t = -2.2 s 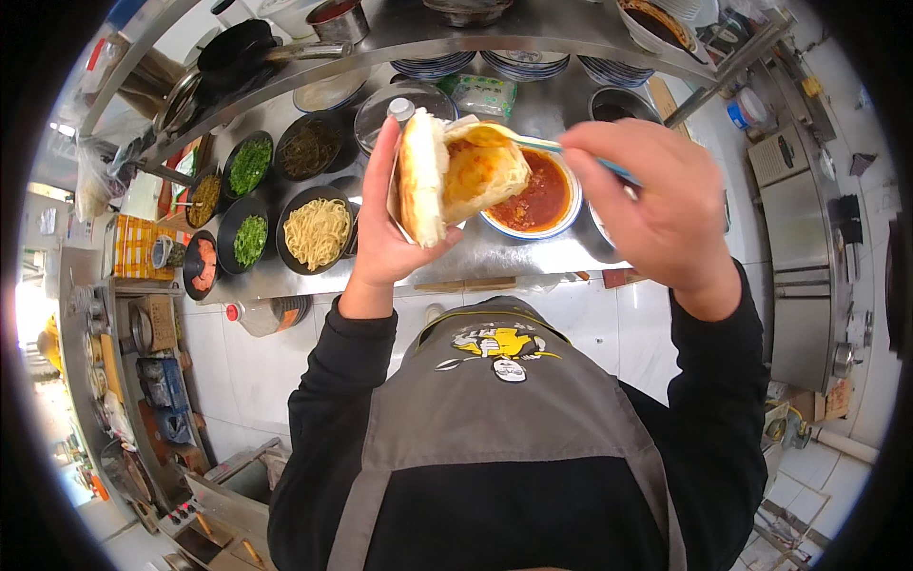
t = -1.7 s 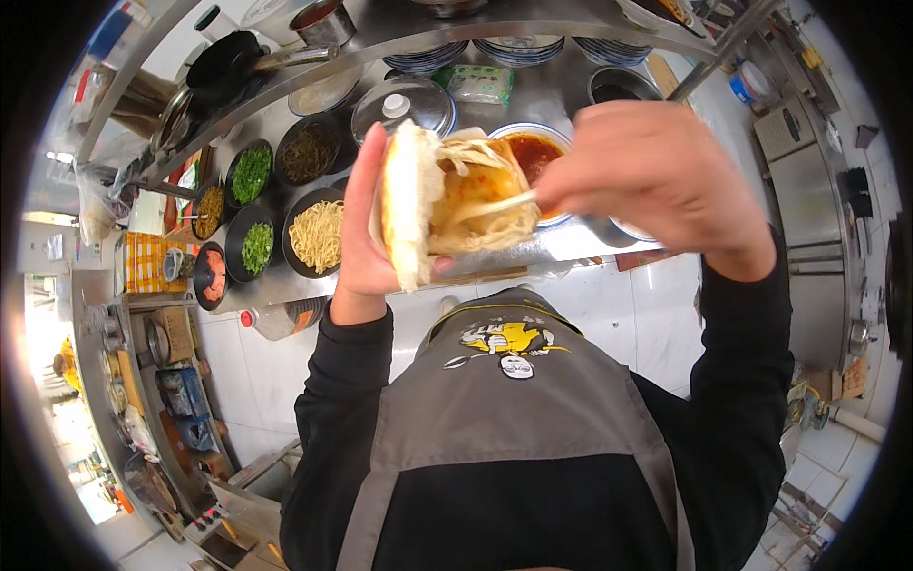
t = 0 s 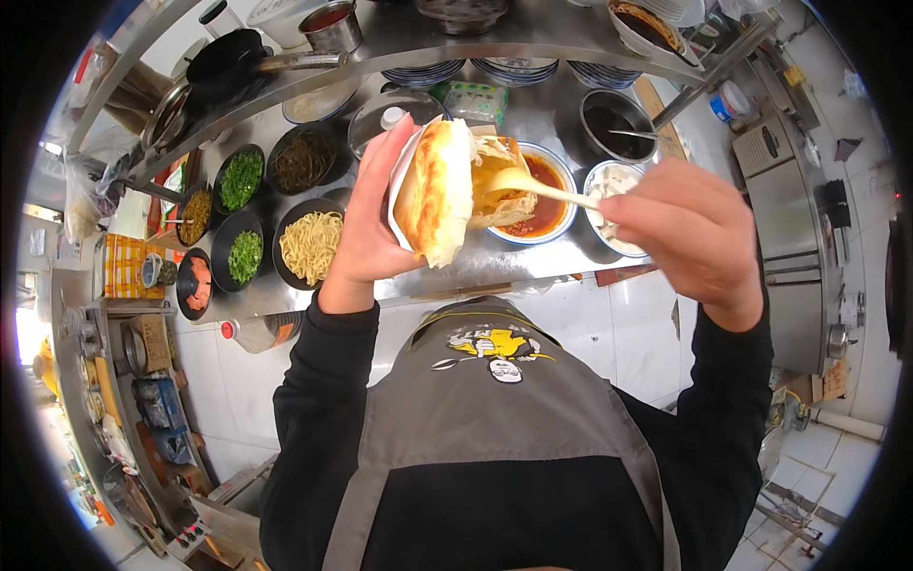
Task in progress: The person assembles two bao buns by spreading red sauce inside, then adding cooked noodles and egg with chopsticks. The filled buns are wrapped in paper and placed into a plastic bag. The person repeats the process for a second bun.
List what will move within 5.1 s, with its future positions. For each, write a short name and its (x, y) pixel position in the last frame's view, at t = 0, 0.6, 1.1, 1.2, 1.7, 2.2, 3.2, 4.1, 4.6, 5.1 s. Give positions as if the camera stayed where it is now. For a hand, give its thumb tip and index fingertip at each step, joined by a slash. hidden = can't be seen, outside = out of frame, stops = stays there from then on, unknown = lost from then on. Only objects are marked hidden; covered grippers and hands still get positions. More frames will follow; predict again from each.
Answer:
split flatbread bun in paper wrapper: (451, 190) (480, 188) (489, 212) (478, 222) (443, 262) (438, 325) (489, 306) (415, 333) (274, 447) (226, 545)
yellow spoon with teal handle: (553, 193) (608, 162) (586, 163) (595, 134) (568, 172) (543, 227) (524, 283) (541, 220) hidden hidden
left hand: (453, 242)/(398, 120) (493, 237)/(426, 138) (514, 254)/(420, 179) (509, 261)/(411, 190) (472, 297)/(386, 247) (463, 340)/(398, 326) (504, 319)/(460, 298) (444, 351)/(357, 343) (310, 449)/(250, 466) (240, 540)/(229, 563)
right hand: (628, 236)/(614, 208) (664, 178)/(657, 164) (638, 156)/(627, 145) (644, 134)/(629, 126) (615, 171)/(599, 169) (584, 220)/(573, 218) (541, 285)/(535, 277) (558, 233)/(556, 211) (329, 341)/(338, 336) (205, 412)/(218, 404)

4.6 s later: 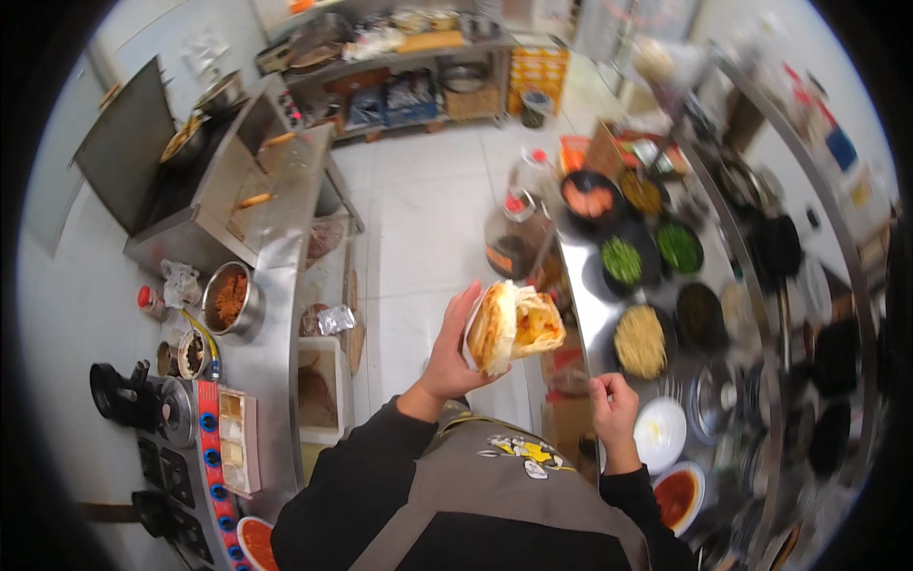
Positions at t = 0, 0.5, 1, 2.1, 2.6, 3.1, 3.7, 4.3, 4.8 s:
split flatbread bun in paper wrapper: (509, 327) (314, 180) (239, 175) (215, 173) (208, 176) (207, 179) stops
pair of long wooden chopsticks: hidden (184, 103) hidden (166, 143) (178, 100) (182, 109) (180, 114) (179, 125) (179, 127)
left hand: (508, 370)/(476, 285) (326, 205)/(286, 173) (254, 170)/(211, 195) (228, 151)/(200, 198) (222, 153)/(192, 202) (220, 155)/(192, 204) stops
right hand: (595, 381)/(595, 388) (475, 194)/(485, 214) (292, 81)/(287, 78) (165, 148)/(167, 147) (173, 98)/(176, 101) (176, 112)/(178, 115) (174, 121)/(180, 122) (173, 135)/(180, 136) (174, 133)/(178, 135)

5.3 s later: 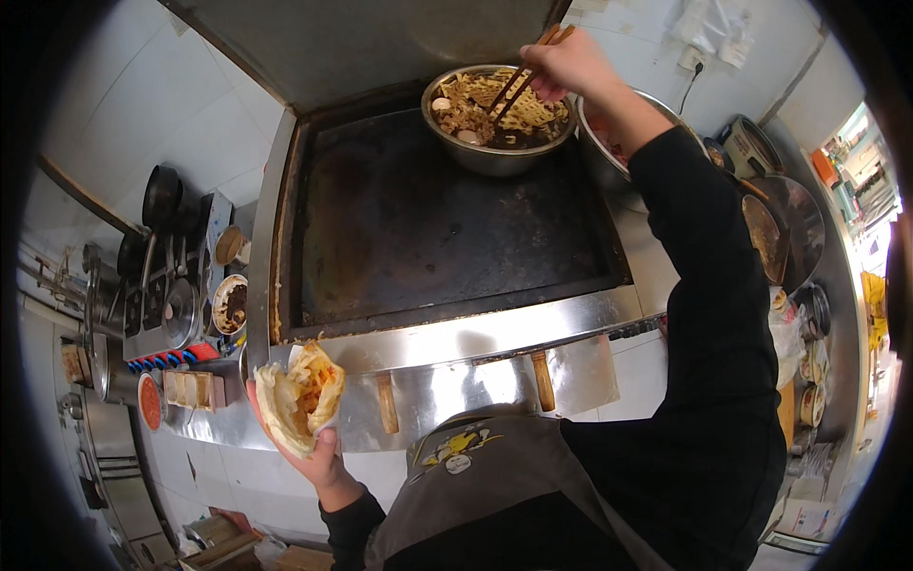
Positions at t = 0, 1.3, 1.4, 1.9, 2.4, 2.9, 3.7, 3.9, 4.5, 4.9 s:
split flatbread bun in paper wrapper: (298, 397) (357, 187) (370, 170) (321, 251) (250, 335) stops
pair of long wooden chopsticks: (525, 74) (558, 71) (569, 57) (413, 144) (215, 318) (222, 315) (291, 299) (306, 297) (292, 297) (323, 292)
brown braised egg: (468, 137) (500, 87) (491, 74) (332, 256) (273, 311) (233, 353) (256, 344) (261, 343) (257, 343) (277, 336)
left hand: (326, 434)/(254, 384) (366, 230)/(315, 153) (381, 211)/(333, 136) (329, 306)/(271, 201) (263, 374)/(213, 300) (257, 366)/(219, 292) (259, 373)/(217, 294) stops
right hand: (525, 49)/(532, 67) (563, 57)/(562, 56) (587, 39)/(580, 42) (427, 69)/(434, 98) (203, 304)/(228, 305) (208, 294)/(223, 297) (280, 278)/(288, 286) (305, 277)/(313, 281) (283, 273)/(296, 279) (333, 266)/(338, 272)

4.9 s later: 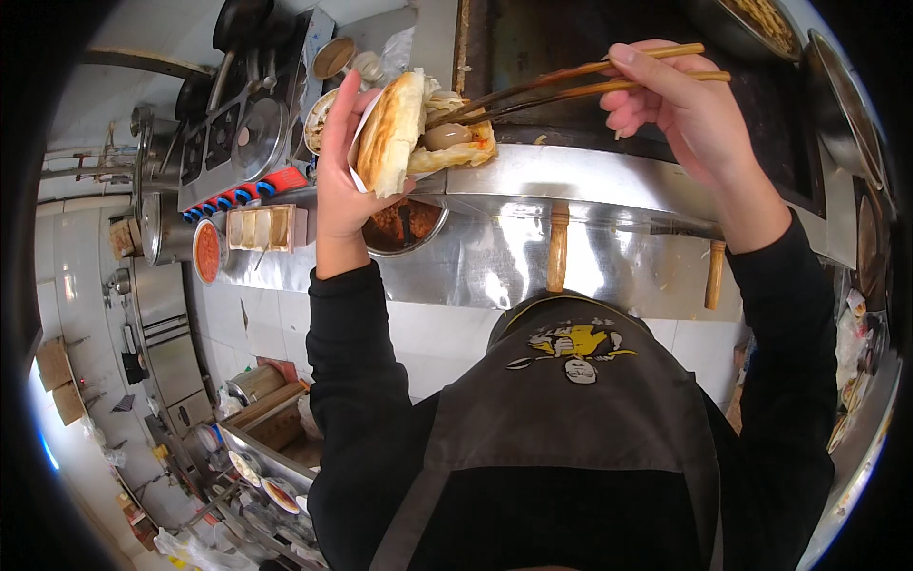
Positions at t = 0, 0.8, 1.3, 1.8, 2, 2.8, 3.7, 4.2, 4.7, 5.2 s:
split flatbread bun in paper wrapper: (414, 131) (414, 132) (414, 131) (414, 130) (410, 130) (406, 129) (398, 131) (405, 132) (404, 130) (389, 124)
pair of long wooden chopsticks: (578, 81) (561, 90) (564, 89) (557, 92) (557, 83) (534, 83) (579, 91) (515, 103) (534, 107) (569, 105)
brown braised egg: (447, 137) (433, 139) (433, 139) (437, 138) (432, 138) (419, 133) (411, 139) (408, 143) (400, 145) (401, 125)
right hand: (619, 51)/(605, 63) (586, 63)/(576, 75) (594, 62)/(588, 79) (589, 63)/(584, 79) (589, 51)/(584, 67) (554, 51)/(546, 52) (636, 56)/(616, 48) (520, 88)/(516, 79) (533, 117)/(528, 93) (623, 88)/(606, 82)

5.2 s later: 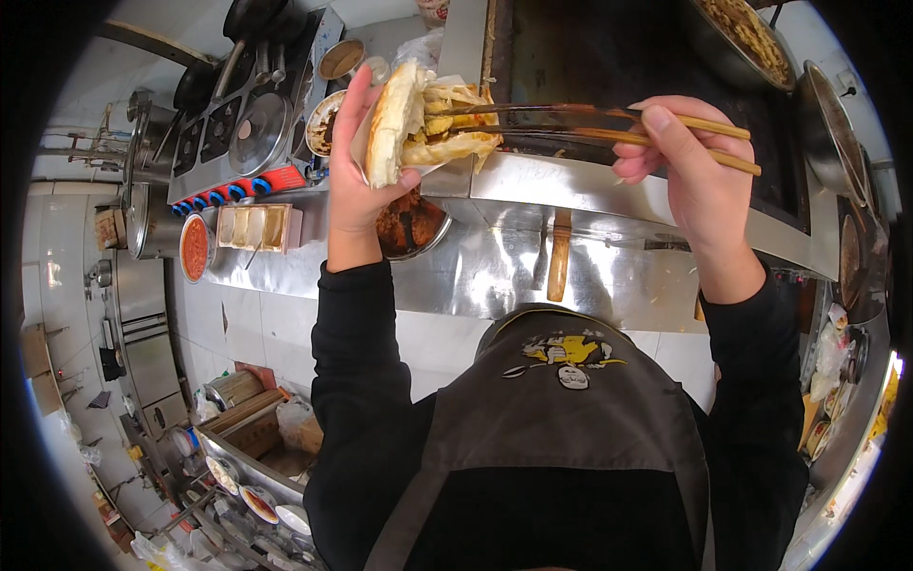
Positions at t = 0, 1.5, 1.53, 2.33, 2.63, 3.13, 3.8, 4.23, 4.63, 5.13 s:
split flatbread bun in paper wrapper: (418, 124) (438, 129) (439, 129) (472, 90) (472, 93) (473, 96) (479, 96) stops
pair of long wooden chopsticks: (599, 123) (637, 141) (644, 141) hidden (777, 11) (769, 11) hidden (782, 17) (791, 18) (792, 39)
brown braised egg: (439, 124) (481, 142) (483, 142) (497, 95) stops
left hand: (427, 174)/(364, 70) (444, 181)/(385, 68) (445, 180)/(385, 68) (480, 139)/(407, 24) (486, 143)/(399, 31) (487, 145)/(397, 36) (493, 144)/(406, 34) stops
right hand: (650, 112)/(632, 105) (674, 145)/(662, 117) (678, 142)/(665, 115) unknown

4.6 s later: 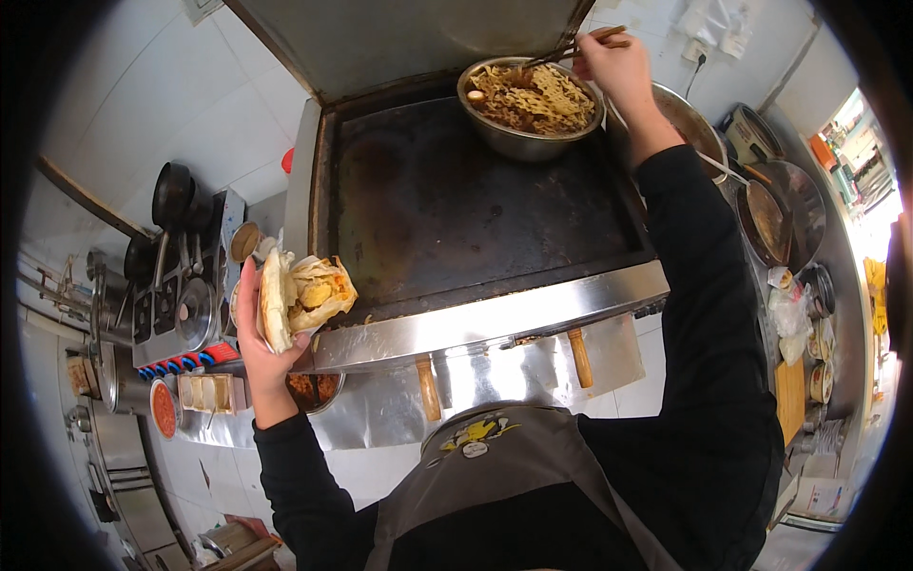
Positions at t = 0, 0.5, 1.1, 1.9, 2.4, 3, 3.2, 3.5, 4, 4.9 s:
split flatbread bun in paper wrapper: (300, 297) (301, 295) (301, 294) (398, 137) (469, 87) (476, 78) (467, 81) (439, 100) (408, 131) (397, 140)
pair of long wooden chopsticks: (571, 50) (567, 78) (558, 73) (608, 11) (626, 15) (602, 30) (601, 23) (599, 33) (533, 38) (527, 54)
clump of brown braised noodles: (502, 97) (502, 107) (499, 101) (534, 41) (562, 35) (506, 45) (496, 55) (476, 72) (423, 134) (407, 134)
left hand: (307, 332)/(249, 261) (308, 330)/(250, 259) (308, 330)/(247, 258) (401, 176)/(366, 101) (476, 115)/(438, 55) (480, 98)/(441, 45) (472, 112)/(427, 51) (448, 132)/(399, 66) (419, 174)/(363, 93) (406, 182)/(350, 106)
right hand: (577, 33)/(580, 45) (572, 50)/(575, 67) (562, 56)/(560, 64) (636, 7)/(626, 11) (659, 9)/(648, 14) (629, 18)/(619, 24) (625, 7)/(618, 17) (619, 12)/(612, 21) outside/(547, 9) (577, 6)/(569, 20)

